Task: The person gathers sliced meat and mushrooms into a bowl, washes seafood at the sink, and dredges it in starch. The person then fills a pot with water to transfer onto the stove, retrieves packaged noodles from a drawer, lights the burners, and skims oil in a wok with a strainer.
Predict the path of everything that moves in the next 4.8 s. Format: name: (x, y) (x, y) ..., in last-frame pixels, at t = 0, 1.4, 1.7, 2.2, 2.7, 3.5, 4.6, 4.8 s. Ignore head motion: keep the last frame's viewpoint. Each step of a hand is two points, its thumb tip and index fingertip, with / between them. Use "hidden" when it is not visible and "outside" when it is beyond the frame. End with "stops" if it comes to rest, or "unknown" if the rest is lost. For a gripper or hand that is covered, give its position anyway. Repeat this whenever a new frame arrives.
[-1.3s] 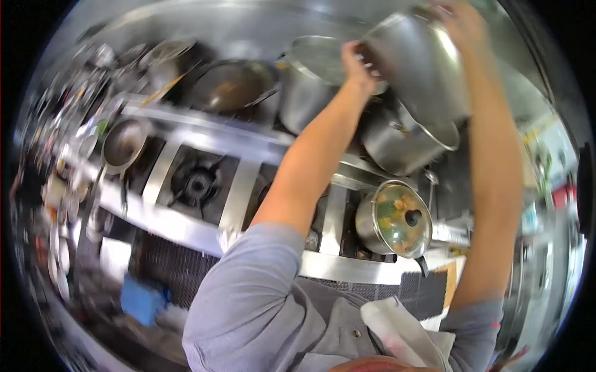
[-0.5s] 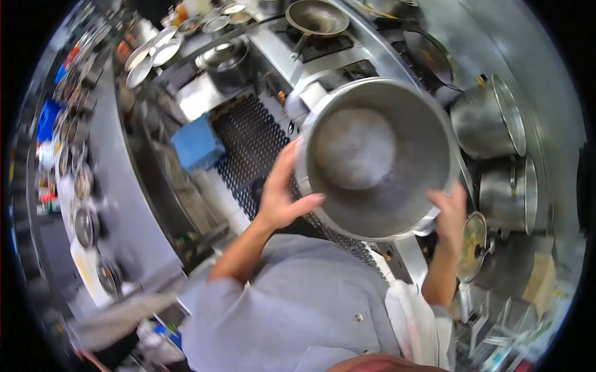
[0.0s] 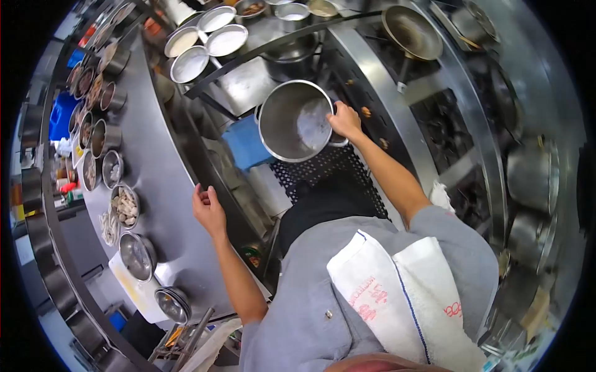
large steel stockpot: (296, 121) (243, 74) stops
frying pan with black handle: (412, 33) (412, 33) (421, 49) (484, 201) (482, 217) stops
crumpled white cloth: (440, 196) (440, 196) (440, 196) (440, 196) (436, 170) (424, 145) stops
left hand: (212, 188)/(202, 183) (189, 151)/(177, 159) (221, 142)/(212, 138) (415, 190)/(420, 182) (432, 178)/(438, 169) (265, 237)/(249, 225) outside outside/(258, 369)
right hand: (328, 114)/(338, 106) (409, 74)/(397, 69) (402, 94)/(402, 99) (440, 235)/(440, 237) (442, 246)/(442, 247) (400, 199)/(402, 196) (346, 214)/(347, 204) (342, 259)/(338, 248)

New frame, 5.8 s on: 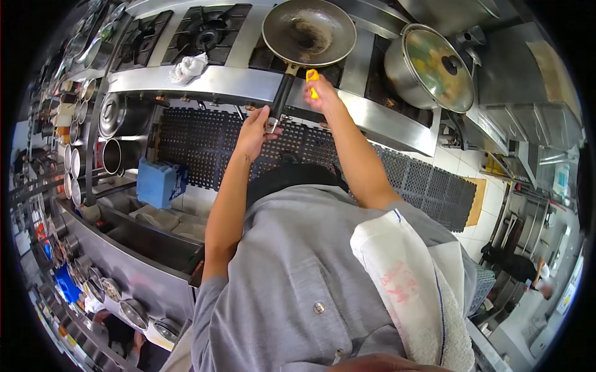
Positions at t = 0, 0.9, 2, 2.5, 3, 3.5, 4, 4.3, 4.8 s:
yellow utility lighter: (313, 82) (311, 92) outside hidden hidden hidden hidden hidden hidden
left hand: (265, 109)/(271, 113) (225, 223)/(229, 220) outside outside outside (258, 329)/(266, 329) (278, 314)/(285, 313) (298, 296)/(305, 292) (307, 291)/(312, 287)
right hand: (305, 90)/(310, 75) (306, 98)/(307, 90) (170, 219)/(167, 213) (195, 215)/(197, 212) (191, 240)/(189, 231) (184, 234)/(189, 224) (181, 210)/(186, 205) (209, 203)/(208, 193) (287, 190)/(289, 182)

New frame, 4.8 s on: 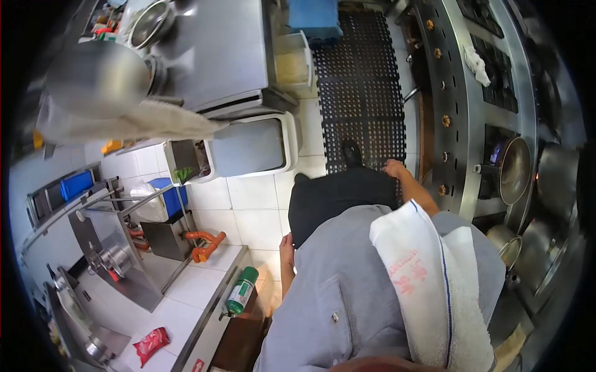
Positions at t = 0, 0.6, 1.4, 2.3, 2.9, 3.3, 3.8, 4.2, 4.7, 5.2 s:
left hand: (289, 233)/(293, 235) (198, 260)/(201, 260) (105, 189)/(108, 187) (96, 89)/(97, 92) unknown
right hand: (379, 170)/(383, 168) (232, 201)/(234, 199) (100, 155)/(97, 153) (130, 28)/(133, 28) (135, 3)/(137, 2) outside outside unknown

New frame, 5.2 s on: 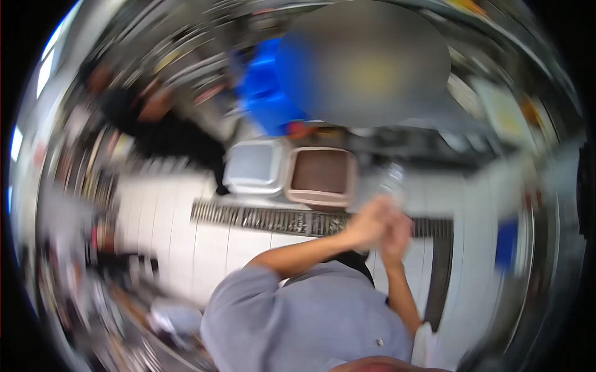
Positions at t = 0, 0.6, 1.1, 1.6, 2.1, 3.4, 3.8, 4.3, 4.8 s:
clear noodle bag with green print: (386, 200) (522, 192) (568, 179) (575, 147) (563, 106) (492, 34) (469, 29) (449, 29) (443, 55)
left hand: (390, 213)/(389, 211) (530, 188)/(530, 185) (561, 181)/(561, 183) (570, 152)/(568, 152) (556, 111)/(556, 113) (494, 41)/(493, 41) (477, 20)/(476, 19) (458, 22)/(456, 20) (453, 68)/(452, 69)
right hand: (383, 226)/(387, 216) (531, 192)/(528, 191) (563, 183)/(563, 188) (570, 155)/(570, 161) (556, 111)/(556, 115) (483, 32)/(487, 35) (456, 36)/(456, 42) (443, 42)/(442, 49) (442, 53)/(434, 51)

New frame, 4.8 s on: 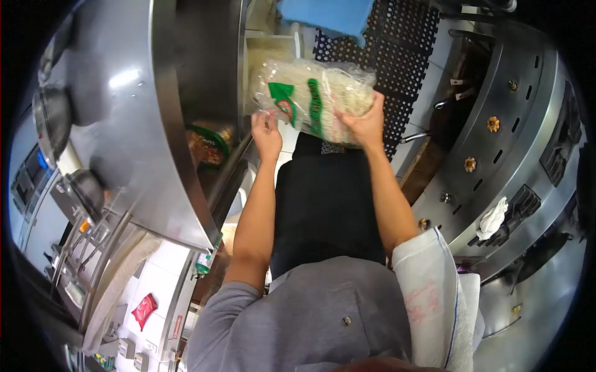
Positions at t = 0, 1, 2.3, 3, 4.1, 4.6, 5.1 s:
translucent plastic drawer: (272, 52) (287, 83) (295, 72) (279, 79) (279, 79) (279, 79) (272, 58)
clear noodle bag with green print: (315, 100) (282, 79) (259, 131) (253, 224) hidden hidden hidden
left hand: (272, 115)/(274, 111) (298, 122)/(289, 118) (265, 119)/(275, 118) (245, 245)/(245, 224) (220, 206)/(219, 195) (271, 134)/(266, 123) (258, 99)/(235, 87)
right hand: (340, 112)/(365, 94) (300, 83)/(313, 72) (291, 171)/(298, 160) (260, 215)/(255, 204) (344, 187)/(346, 170) (345, 152)/(345, 142) (279, 102)/(283, 89)

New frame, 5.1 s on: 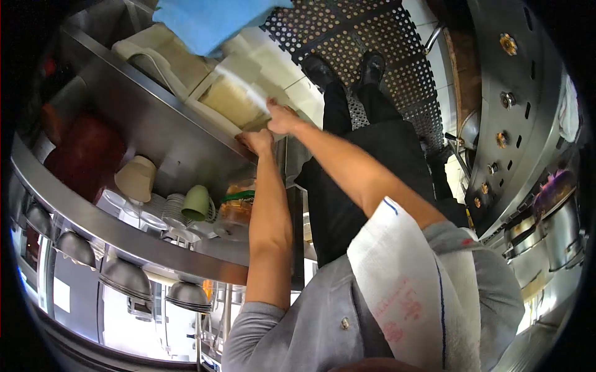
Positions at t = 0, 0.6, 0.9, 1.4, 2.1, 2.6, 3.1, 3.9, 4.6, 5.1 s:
translucent plastic drawer: (233, 99) (239, 121) hidden hidden hidden hidden hidden hidden hidden hidden
left hand: (263, 130)/(237, 136) (293, 116)/(290, 113) (362, 167)/(357, 151) (405, 143)/(390, 140) unknown
right hand: (276, 126)/(272, 109) (417, 177)/(414, 166) (489, 231)/(486, 219) (523, 246)/(521, 235) (474, 283)/(477, 272) (486, 295)/(491, 279) (543, 198)/(540, 191) unknown

